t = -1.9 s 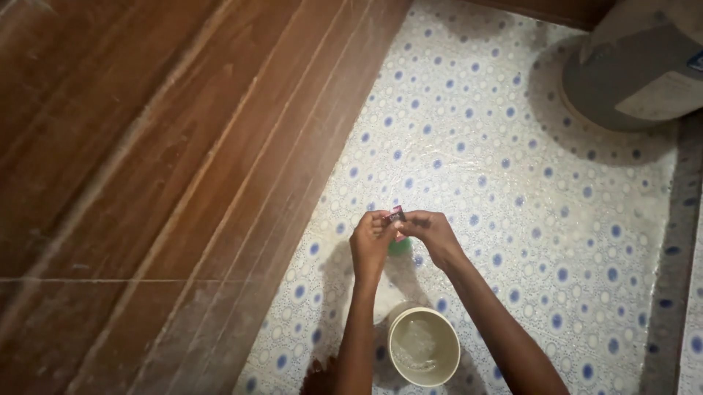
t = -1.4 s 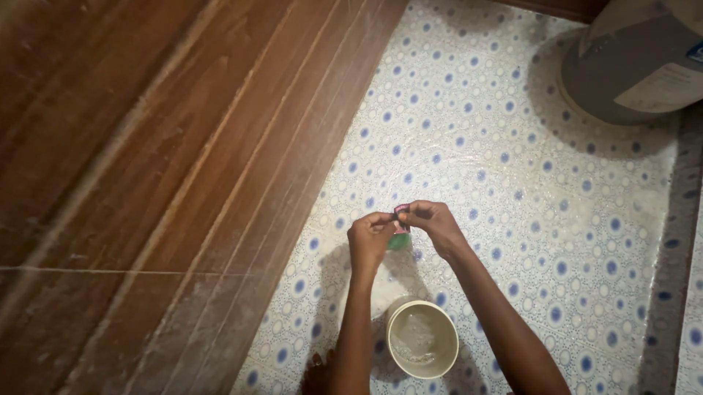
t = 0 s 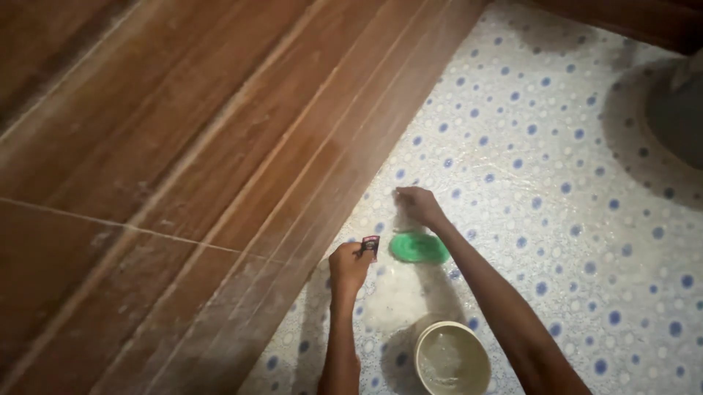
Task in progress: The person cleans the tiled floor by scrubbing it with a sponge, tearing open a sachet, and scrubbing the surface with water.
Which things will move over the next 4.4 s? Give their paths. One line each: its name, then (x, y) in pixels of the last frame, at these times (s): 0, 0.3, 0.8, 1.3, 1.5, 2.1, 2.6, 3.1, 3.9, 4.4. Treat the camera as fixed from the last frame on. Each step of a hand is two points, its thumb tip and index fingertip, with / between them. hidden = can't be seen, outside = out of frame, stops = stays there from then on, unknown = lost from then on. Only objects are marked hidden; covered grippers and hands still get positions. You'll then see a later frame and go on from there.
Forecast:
small black and pink sachet: (370, 246) (362, 239) (369, 233) (371, 225) (370, 220) (376, 197) (361, 192) (356, 202) (360, 209) (358, 229)
green scrubbing sponge: (418, 248) (418, 248) (418, 248) (426, 165) (423, 141) (417, 107) (407, 127) (364, 181) (414, 168) (392, 227)
left hand: (371, 252)/(367, 256) (362, 245)/(360, 248) (371, 240)/(367, 241) (372, 233)/(370, 233) (372, 228)/(368, 229) (378, 201)/(372, 203) (362, 197)/(361, 197) (358, 208)/(356, 209) (361, 214)/(361, 208) (359, 235)/(360, 234)
right hand: (402, 205)/(398, 194) (398, 198)/(393, 190) (414, 217)/(410, 206) (414, 190)/(415, 176) (418, 164)/(418, 155) (404, 143)/(405, 126) (391, 156)/(392, 149) (358, 216)/(353, 215) (402, 191)/(395, 184) (383, 242)/(379, 238)

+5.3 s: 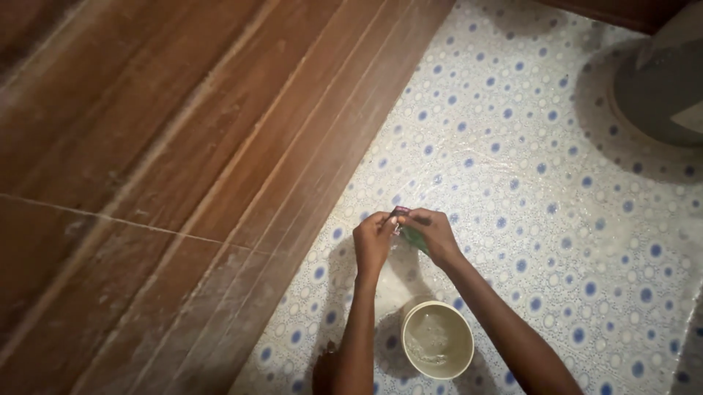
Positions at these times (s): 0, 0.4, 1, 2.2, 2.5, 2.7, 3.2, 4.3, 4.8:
small black and pink sachet: (399, 215) (398, 220) (371, 225) (351, 207) (359, 207) (370, 207) (382, 217) (345, 221) (371, 203)
green scrubbing sponge: (414, 237) (414, 237) (414, 237) (368, 218) (385, 188) (405, 183) (408, 194) (362, 223) (350, 212)
left hand: (394, 220)/(397, 218) (396, 225)/(396, 222) (370, 230)/(369, 229) (351, 213)/(352, 215) (360, 211)/(360, 211) (371, 214)/(369, 212) (381, 222)/(374, 213) (350, 226)/(348, 227) (374, 209)/(371, 205)
right hand: (401, 221)/(399, 221) (402, 222)/(399, 220) (401, 209)/(403, 209) (365, 206)/(366, 209) (398, 182)/(390, 178) (418, 205)/(403, 185) (416, 347)/(419, 349) (372, 231)/(358, 218) (370, 215)/(363, 200)

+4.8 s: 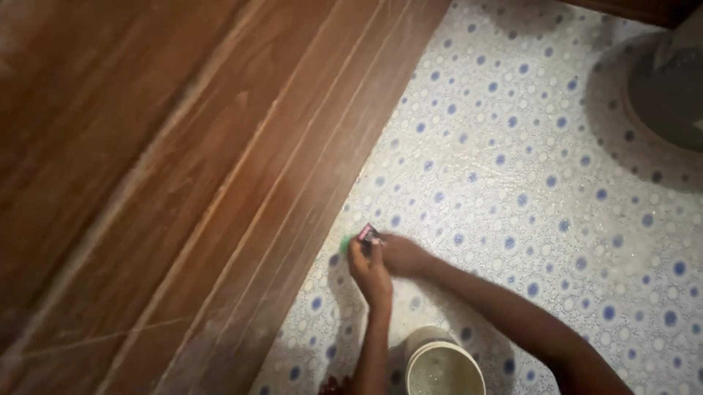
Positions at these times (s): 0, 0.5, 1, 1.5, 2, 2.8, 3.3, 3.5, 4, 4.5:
small black and pink sachet: (369, 236) (424, 240) (421, 243) (429, 265) (426, 268) (474, 270) (505, 271) (530, 270) (527, 267) (520, 263)
green scrubbing sponge: (347, 244) (342, 240) (342, 232) (341, 230) (407, 198) (515, 257) (652, 377) (491, 328) (483, 325) (556, 317)
left hand: (373, 244)/(370, 238) (428, 247)/(424, 237) (424, 250)/(420, 242) (428, 268)/(422, 259) (426, 277)/(426, 272) (473, 276)/(469, 270) (506, 275)/(499, 276) (527, 277)/(519, 276) (523, 274)/(515, 270) (517, 271)/(510, 268)
right hand: (369, 246)/(361, 228) (367, 218)/(355, 208) (349, 230)/(340, 225) (347, 240)/(338, 233) (417, 219)/(409, 200) (518, 268)/(517, 250) (647, 388)/(665, 379) (518, 350)/(514, 331) (501, 336)/(494, 317) (488, 324)/(488, 303)

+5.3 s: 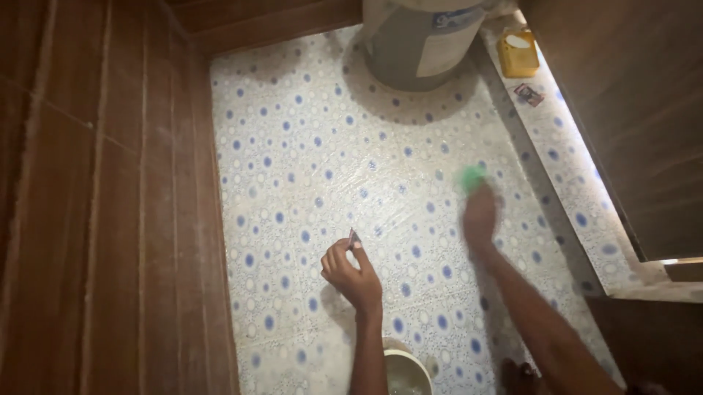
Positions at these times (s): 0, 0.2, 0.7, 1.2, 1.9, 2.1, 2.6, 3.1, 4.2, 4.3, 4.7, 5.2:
small black and pink sachet: (353, 238) (356, 238) (350, 236) (344, 236) (337, 239) (337, 241) (350, 241) (353, 244) (230, 263) (239, 263) (286, 252) (276, 251)
green scrubbing sponge: (472, 179) (435, 189) (470, 159) (393, 152) (380, 171) (485, 162) (350, 260) (459, 253) (313, 296) (364, 263) (442, 240) (508, 208)
left hand: (356, 242)/(353, 242) (356, 244)/(354, 243) (352, 244)/(349, 242) (343, 244)/(343, 242) (336, 247)/(335, 245) (337, 248)/(336, 246) (350, 250)/(349, 251) (358, 250)/(356, 251) (228, 269)/(226, 264) (234, 268)/(235, 260) (284, 261)/(285, 246) (275, 260)/(273, 244)
right hand: (466, 197)/(468, 184) (428, 213)/(433, 202) (451, 167)/(455, 153) (392, 163)/(392, 150) (389, 184)/(387, 176) (472, 176)/(477, 159) (370, 266)/(363, 252) (443, 265)/(447, 248) (323, 310)/(313, 289) (374, 276)/(366, 262) (439, 255)/(437, 235) (497, 220)/(501, 205)

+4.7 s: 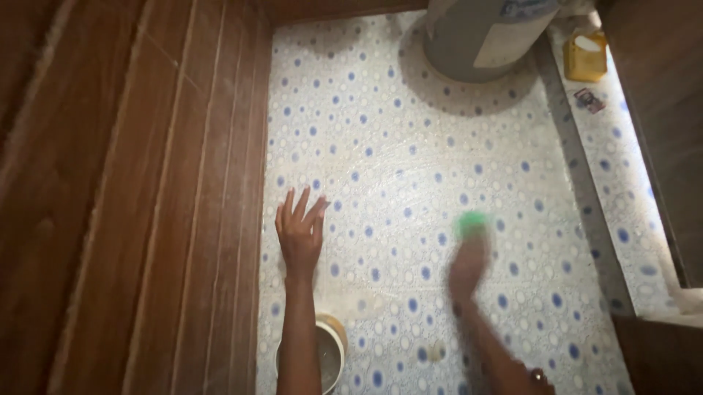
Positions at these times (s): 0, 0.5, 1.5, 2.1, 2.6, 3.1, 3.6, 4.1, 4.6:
small black and pink sachet: (324, 204) (314, 202) (310, 203) (304, 200) (304, 197) (307, 199) (309, 202) (312, 202) (316, 202)
green scrubbing sponge: (472, 226) (544, 210) (479, 179) (477, 159) (369, 174) (487, 142) (424, 178) (444, 194) (418, 226)
left hand: (320, 212)/(324, 199) (312, 210)/(313, 196) (309, 211)/(308, 196) (302, 209)/(301, 193) (302, 205)/(301, 191) (306, 208)/(305, 192) (307, 209)/(307, 194) (309, 209)/(310, 195) (312, 209)/(313, 195)
right hand: (466, 239)/(468, 220) (530, 220)/(537, 207) (471, 192)/(477, 171) (486, 164)/(489, 158) (369, 187)/(368, 187) (493, 152)/(488, 150) (424, 183)/(424, 176) (452, 195)/(452, 191) (423, 239)/(421, 231)

